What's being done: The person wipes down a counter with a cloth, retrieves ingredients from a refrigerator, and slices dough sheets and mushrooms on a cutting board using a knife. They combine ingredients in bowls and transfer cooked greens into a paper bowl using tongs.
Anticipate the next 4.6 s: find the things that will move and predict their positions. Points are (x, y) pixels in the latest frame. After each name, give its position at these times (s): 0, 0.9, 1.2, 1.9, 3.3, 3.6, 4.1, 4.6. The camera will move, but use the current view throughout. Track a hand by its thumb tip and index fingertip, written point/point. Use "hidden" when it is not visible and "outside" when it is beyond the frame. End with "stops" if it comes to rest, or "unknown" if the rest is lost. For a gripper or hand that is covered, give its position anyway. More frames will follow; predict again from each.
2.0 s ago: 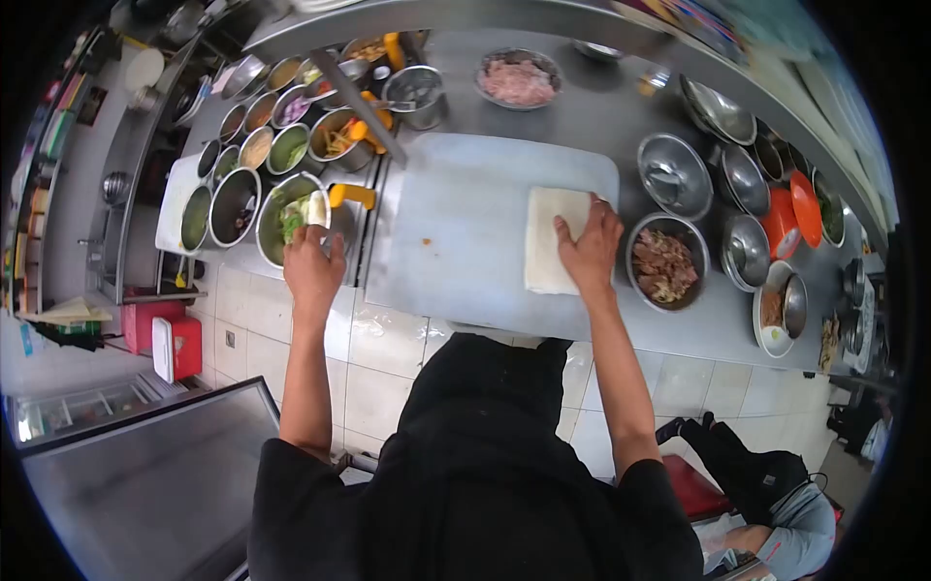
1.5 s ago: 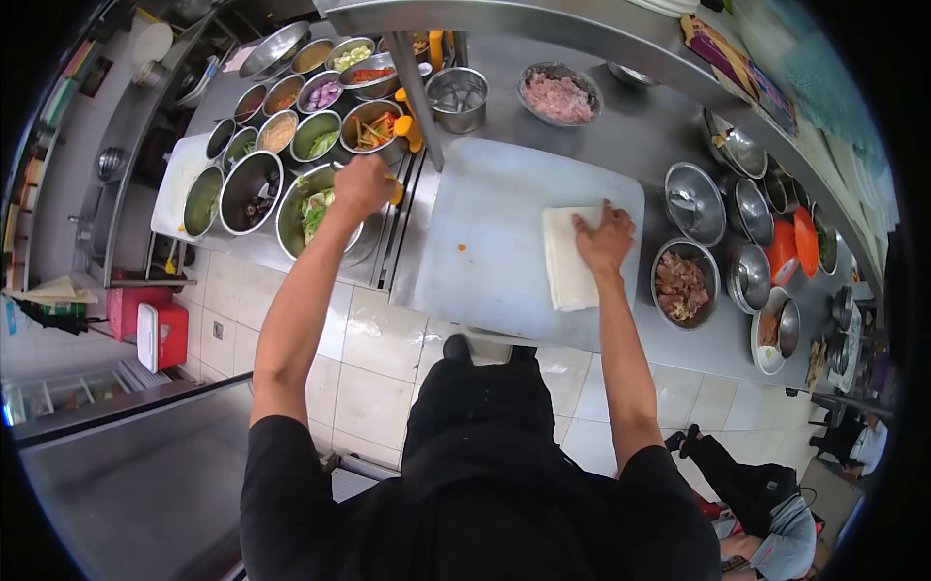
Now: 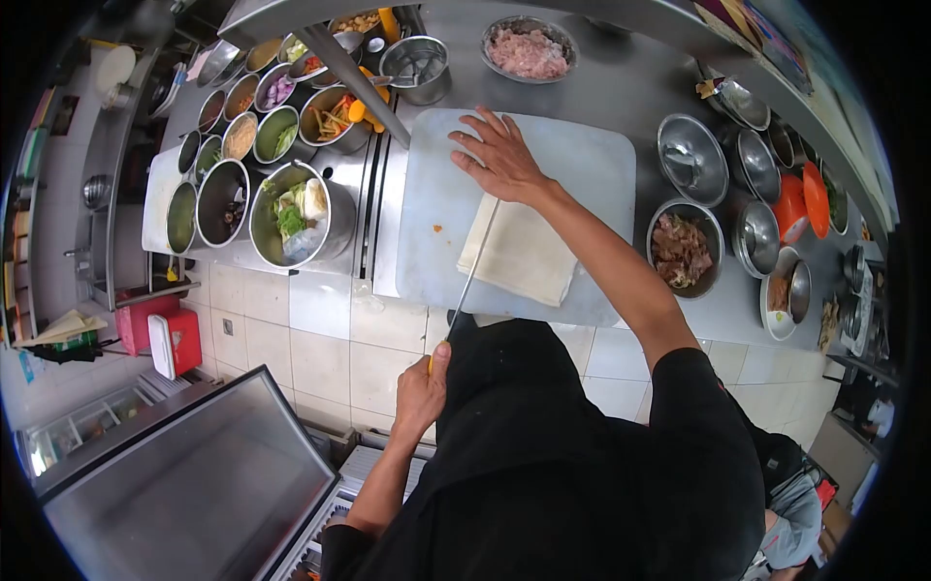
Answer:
stack of white dough sheets: (519, 250) (519, 250) (519, 250) (519, 250) (519, 250) (524, 246) (518, 242) (505, 230)
long yellow-handled knife: (467, 286) (489, 289) (497, 292) (522, 303) (482, 313) (347, 326) (344, 290) (358, 151)
left hand: (443, 345)/(440, 380) (470, 350)/(464, 381) (483, 346)/(475, 374) (514, 353)/(502, 382) (474, 382)/(472, 412) (333, 385)/(349, 428) (320, 325)/(305, 328) (482, 227)/(455, 217)
right hand: (455, 157)/(454, 136) (473, 161)/(471, 129) (481, 166)/(476, 135) (505, 170)/(497, 137) (618, 206)/(636, 171) (574, 267)/(597, 259) (535, 252)/(561, 247) (508, 237)/(530, 235)

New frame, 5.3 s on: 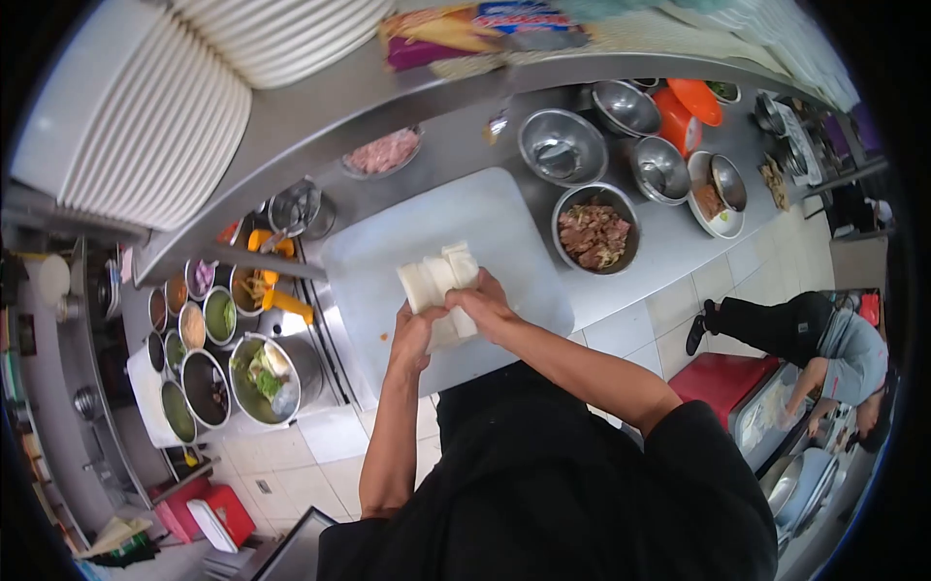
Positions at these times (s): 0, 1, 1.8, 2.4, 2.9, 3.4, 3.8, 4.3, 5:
stack of white dough sheets: (441, 282) (571, 146) (772, 142) hidden hidden hidden hidden hidden hidden
shallow steel bowl: (561, 147) (575, 139) (770, 143) hidden hidden hidden hidden hidden hidden
steel refrigerator door: (298, 552) (298, 552) (298, 552) (298, 552) (298, 552) (298, 552) outside outside (340, 571)
left hand: (443, 309)/(441, 288) (556, 120)/(546, 115) (574, 283)/(563, 286) (563, 358)/(559, 360) (286, 426)/(284, 428) (291, 486)/(283, 487) (253, 545)/(242, 546) (241, 575)/outside (301, 542)/(296, 546)
right hand: (451, 300)/(460, 276) (594, 151)/(596, 164) (779, 162)/(776, 167) (728, 104)/(725, 101) (685, 149)/(684, 140) (278, 359)/(260, 347) (185, 373)/(178, 373) (222, 412)/(210, 408) (224, 410)/(219, 402)

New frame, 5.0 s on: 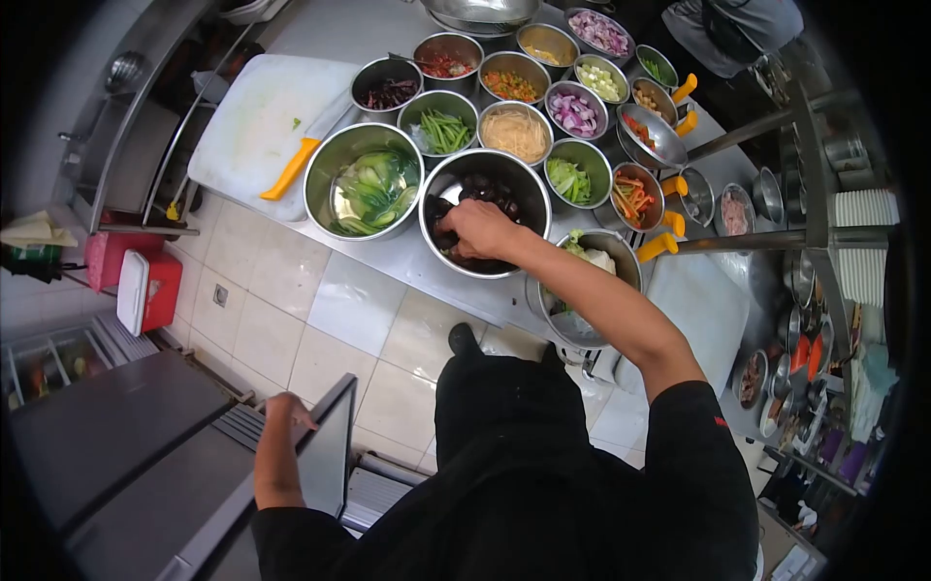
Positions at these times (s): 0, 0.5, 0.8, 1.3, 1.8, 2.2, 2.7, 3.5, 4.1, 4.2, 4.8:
long yellow-handled knife: (658, 247) (658, 247) (658, 247) (658, 247) (658, 247) (658, 247) (699, 303) (662, 364) (687, 356) (681, 356) (701, 343)
steel refrigerator door: (305, 472) (401, 469) (380, 503) (372, 520) hidden hidden hidden hidden hidden hidden hidden
handful of dark mushrooms: (448, 237) (501, 178) (485, 188) (472, 199) (686, 265) (703, 361) (699, 360) stops
left hand: (316, 433)/(291, 425) (420, 467)/(395, 476) (452, 484)/(436, 490) (443, 473)/(444, 479) (495, 389)/(487, 374) (694, 288)/(682, 263) (719, 286)/(707, 272) (646, 411)/(637, 408) (682, 383)/(654, 392) (675, 384)/(651, 391) (699, 361)/(673, 371)
right hand: (456, 251)/(450, 234) (504, 182)/(493, 161) (476, 175)/(485, 166) (464, 198)/(481, 187) (674, 273)/(671, 257) (699, 367)/(706, 357) (697, 366)/(705, 355) (693, 366)/(695, 360) stops

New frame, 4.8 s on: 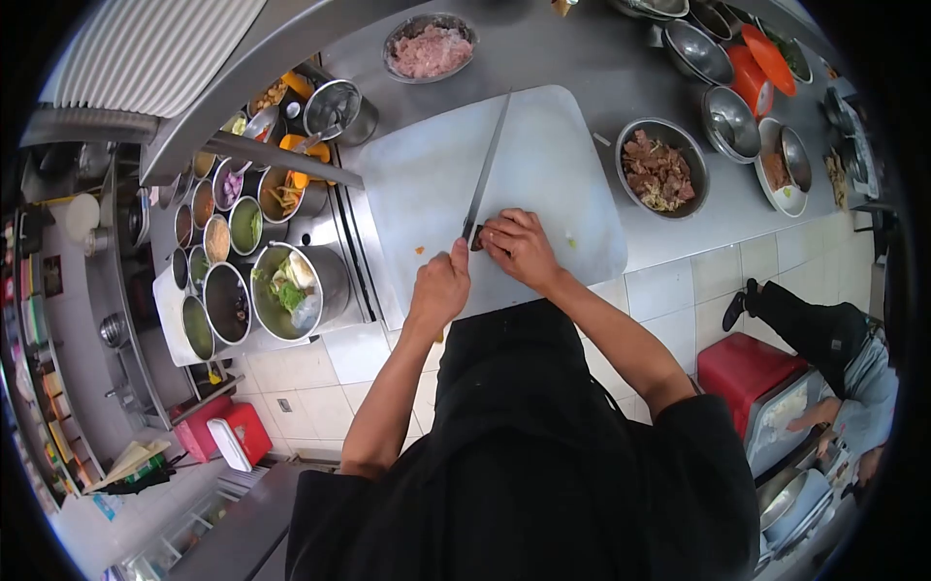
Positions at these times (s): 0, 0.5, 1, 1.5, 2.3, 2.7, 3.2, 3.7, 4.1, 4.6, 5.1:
long yellow-handled knife: (474, 211) (480, 223) (483, 215) (485, 211) (492, 216) (494, 200) (492, 197) (493, 199) (488, 224) (490, 219) (488, 212)
left hand: (460, 243)/(454, 274) (467, 271)/(458, 297) (472, 254)/(465, 281) (476, 246)/(469, 273) (475, 258)/(469, 289) (477, 241)/(470, 270) (478, 232)/(468, 261) (476, 238)/(466, 265) (472, 267)/(463, 294) (479, 257)/(470, 282) (470, 245)/(467, 280)
right hand: (489, 245)/(485, 236) (490, 245)/(488, 237) (495, 245)/(491, 240) (494, 248)/(488, 233) (510, 238)/(507, 232) (504, 239)/(505, 235) (505, 240)/(501, 234) (500, 239)/(497, 235) (502, 239)/(496, 234) (501, 238)/(498, 232) (514, 258)/(505, 242)

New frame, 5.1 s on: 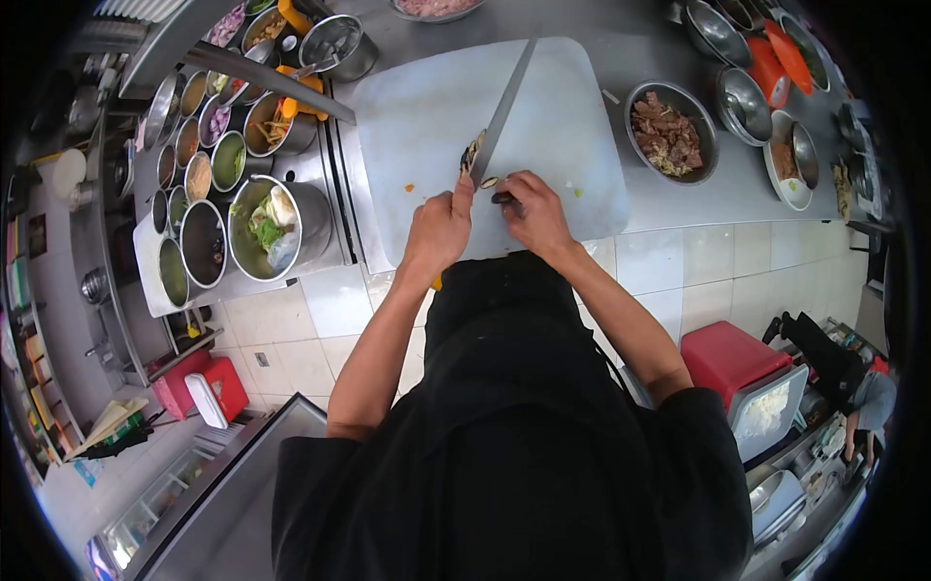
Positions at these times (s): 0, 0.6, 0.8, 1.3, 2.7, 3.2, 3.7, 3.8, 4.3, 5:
long yellow-handled knife: (487, 148) (510, 159) (510, 169) (521, 145) (526, 143) (517, 177) (536, 179) (530, 177) (428, 224) (510, 218)
handful of dark mushrooms: (487, 176) (487, 167) (488, 165) (493, 163) (489, 165) (476, 168) (474, 168) (475, 166) (477, 162) (560, 127)
left hand: (466, 180)/(459, 220) (486, 192)/(471, 226) (490, 208)/(473, 234) (506, 179)/(490, 208) (509, 206)/(476, 219) (509, 222)/(476, 231) (505, 228)/(472, 230) (497, 230)/(466, 232) (395, 266)/(412, 303) (479, 240)/(479, 286)
right hand: (511, 202)/(502, 183) (528, 186)/(516, 178) (531, 185)/(518, 177) (535, 193)/(521, 183) (508, 183)/(520, 172) (510, 173)/(518, 154) (494, 158)/(505, 148) (498, 122)/(503, 119) (471, 157)/(514, 126) (566, 110)/(568, 99)

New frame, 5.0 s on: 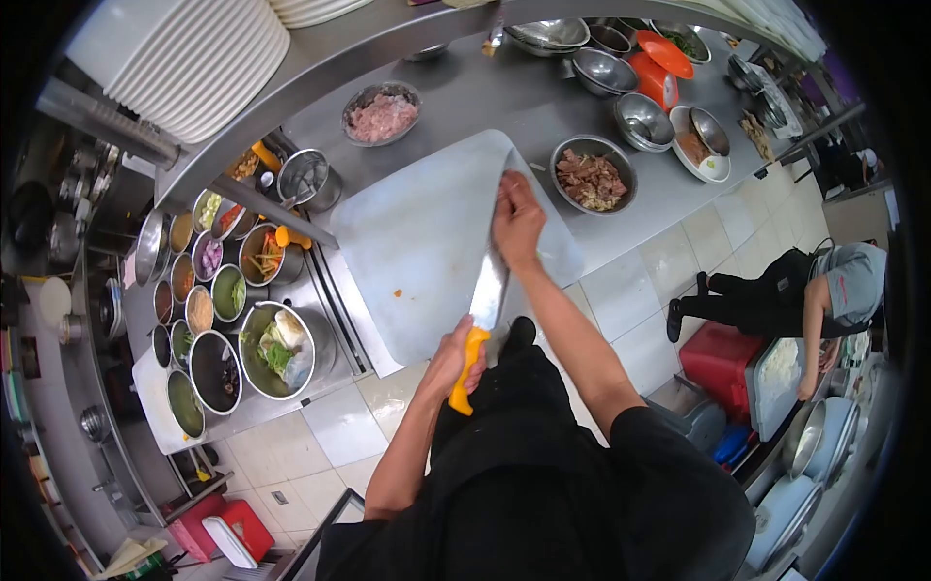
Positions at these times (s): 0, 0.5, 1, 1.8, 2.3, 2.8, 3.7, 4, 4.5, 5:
long yellow-handled knife: (487, 295) (509, 267) (371, 411) (339, 332) (339, 332) (339, 332) (339, 332) (339, 332) (339, 332) hidden
handful of dark mushrooms: (505, 206) (588, 180) (588, 180) (588, 180) (586, 196) (586, 196) (614, 184) (689, 160) (739, 152) (760, 90)
steel bowl of sliced meat: (592, 174) (592, 174) (592, 174) (599, 183) (593, 193) (593, 191) (632, 176) (718, 152) (774, 137) (771, 84)
white paper bowl: hidden hidden hidden hidden hidden hidden (133, 118) (588, 184) (694, 182) (742, 104)
left hand: (469, 315)/(480, 353) (494, 293)/(503, 336) (366, 452)/(392, 480) unknown
right hand: (505, 190)/(504, 180) (600, 150)/(602, 155) (630, 156)/(641, 149) (626, 193)/(623, 205) (620, 207)/(621, 220) (617, 208)/(620, 225) (656, 198)/(651, 216) (732, 174)/(727, 194) (783, 163)/(768, 162) (777, 106)/(769, 105)

